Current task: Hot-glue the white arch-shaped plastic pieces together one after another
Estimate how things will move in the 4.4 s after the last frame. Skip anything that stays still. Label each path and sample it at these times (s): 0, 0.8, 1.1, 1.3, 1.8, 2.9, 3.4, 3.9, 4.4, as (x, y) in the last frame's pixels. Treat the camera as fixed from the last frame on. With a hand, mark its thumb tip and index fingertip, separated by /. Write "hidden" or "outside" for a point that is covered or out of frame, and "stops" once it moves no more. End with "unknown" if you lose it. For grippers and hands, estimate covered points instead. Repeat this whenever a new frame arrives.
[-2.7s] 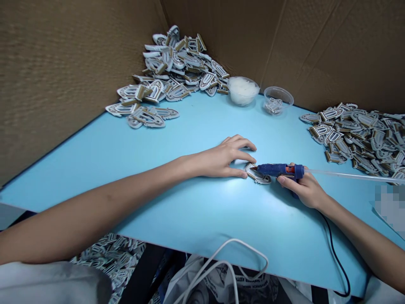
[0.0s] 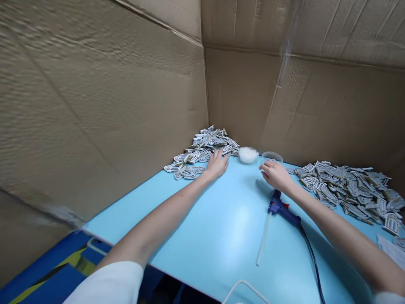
white arch-shaped plastic piece: hidden hidden hidden hidden (247, 199) (250, 208) (253, 208) (256, 212) (256, 213)
thin translucent plastic insert: hidden hidden hidden (244, 144) (253, 167) (251, 208) hidden hidden hidden
left hand: (225, 162)/(228, 157) (226, 156)/(227, 155) (224, 155)/(227, 155) (223, 155)/(225, 154) (248, 193)/(246, 189) (251, 212)/(251, 204) (247, 210)/(253, 202) (253, 218)/(254, 208) (254, 219)/(254, 208)
right hand: (264, 172)/(261, 173) (241, 156)/(242, 150) (238, 150)/(240, 146) (246, 144)/(244, 145) (252, 168)/(252, 166) (252, 205)/(251, 207) (279, 213)/(286, 209) (281, 206)/(282, 217) (274, 211)/(278, 223)

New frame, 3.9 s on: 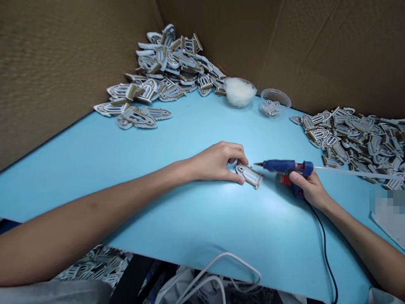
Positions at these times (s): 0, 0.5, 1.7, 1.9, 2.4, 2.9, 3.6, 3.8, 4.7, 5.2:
blue hot glue gun: (288, 168) (278, 173) (278, 173) (278, 173) (307, 163) (300, 164) (272, 181) stops
white arch-shaped plastic piece: (249, 175) (249, 177) (249, 177) (249, 177) (250, 175) (242, 182) (249, 185) stops
left hand: (244, 182)/(246, 170) (246, 184)/(246, 170) (245, 184)/(246, 170) (246, 185)/(246, 170) (248, 187)/(242, 171) (240, 174)/(243, 174) (243, 186)/(244, 178) stops
right hand: (285, 173)/(282, 181) (273, 177)/(275, 187) (274, 176)/(285, 191) (274, 176)/(284, 191) (309, 170)/(286, 181) (299, 167)/(286, 177) (270, 187)/(274, 198) (269, 186)/(273, 198) (269, 185)/(279, 199) (269, 184)/(281, 197)

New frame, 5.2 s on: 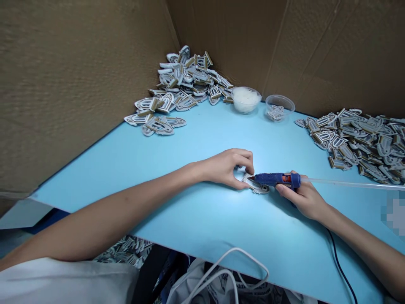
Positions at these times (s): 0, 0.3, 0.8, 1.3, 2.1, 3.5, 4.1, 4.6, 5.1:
blue hot glue gun: (277, 179) (284, 175) (288, 170) (297, 166) (295, 163) (297, 167) (297, 167) (297, 167) (293, 164)
white arch-shaped plastic piece: (256, 183) (256, 182) (263, 141) hidden hidden hidden hidden hidden hidden
white arch-shaped plastic piece: hidden hidden hidden hidden hidden (222, 131) (235, 164) (249, 181) (252, 181)
thin translucent plastic insert: hidden hidden hidden hidden hidden hidden (256, 105) (249, 180) hidden
left hand: (250, 186)/(251, 180) (249, 186)/(250, 179) (262, 149)/(253, 148) (322, 89)/(312, 95) unknown
right hand: (274, 184)/(287, 197) (281, 179)/(283, 191) (291, 178)/(293, 162) (302, 172)/(302, 163) (300, 168)/(299, 162) (232, 86)/(236, 84) (254, 115)/(253, 111) (253, 177)/(248, 179) (283, 175)/(290, 167)

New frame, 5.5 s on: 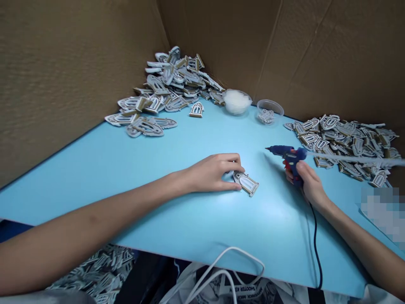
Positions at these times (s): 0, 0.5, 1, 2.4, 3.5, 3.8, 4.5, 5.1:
blue hot glue gun: (290, 156) (275, 179) (273, 180) (288, 172) (276, 184) (272, 187) (270, 184) (270, 184)
left hand: (239, 187)/(244, 176) (244, 187)/(244, 176) (245, 188)/(244, 176) (242, 184)/(248, 170) (242, 195)/(242, 181) (239, 189)/(243, 182) (239, 194)/(245, 183) (239, 195)/(245, 183)
right hand: (290, 163)/(284, 169) (270, 184)/(271, 195) (268, 184)/(275, 197) (288, 175)/(279, 184) (273, 189)/(275, 198) (267, 191)/(272, 200) stops

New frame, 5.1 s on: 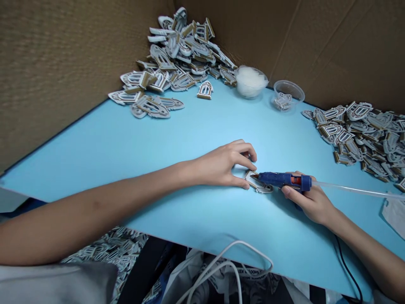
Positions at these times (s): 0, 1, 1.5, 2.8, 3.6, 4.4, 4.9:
blue hot glue gun: (285, 180) (303, 166) (314, 168) (302, 175) (302, 175) (302, 175) (318, 177)
white arch-shaped plastic piece: (259, 182) (270, 194) (288, 142) hidden hidden hidden hidden
white arch-shaped plastic piece: (205, 90) (205, 90) (205, 90) (233, 132) (244, 139) (242, 143) (242, 144)
thin translucent plastic insert: hidden hidden hidden hidden (248, 55) (242, 142) hidden
left hand: (250, 188)/(256, 176) (265, 204)/(261, 186) (295, 143)/(278, 152) (226, 122)/(228, 118) (241, 159)/(246, 134) (237, 162)/(242, 140) (231, 145)/(250, 138)
right hand: (279, 186)/(284, 196) (279, 206)/(272, 190) (302, 162)/(296, 167) (244, 75)/(246, 66) (248, 55)/(245, 55) (247, 142)/(241, 141) (292, 168)/(300, 162)

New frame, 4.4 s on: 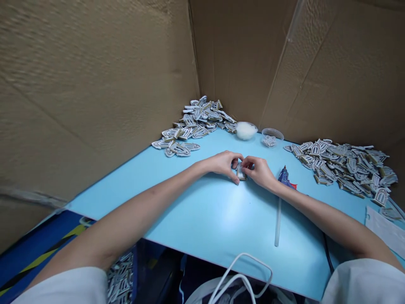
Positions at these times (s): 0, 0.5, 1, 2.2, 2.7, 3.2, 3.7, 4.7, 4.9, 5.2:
blue hot glue gun: (285, 179) (294, 188) (296, 184) (274, 180) (274, 180) (289, 171) (289, 179) (275, 180) stops
white arch-shaped plastic piece: (241, 171) (241, 173) (253, 180) (256, 189) (256, 188) (258, 187) stops
left hand: (238, 186)/(241, 169) (233, 173)/(247, 167) (250, 185)/(252, 176) (256, 197)/(256, 187) (256, 197)/(256, 187) (253, 192)/(263, 186) (251, 186)/(260, 184) (254, 188)/(258, 184) stops
right hand: (245, 170)/(241, 169) (281, 188)/(288, 184) (302, 196)/(300, 194) (275, 189)/(284, 204) (275, 190)/(285, 204) (293, 180)/(286, 191) (289, 191)/(283, 200) (275, 191)/(284, 203) stops

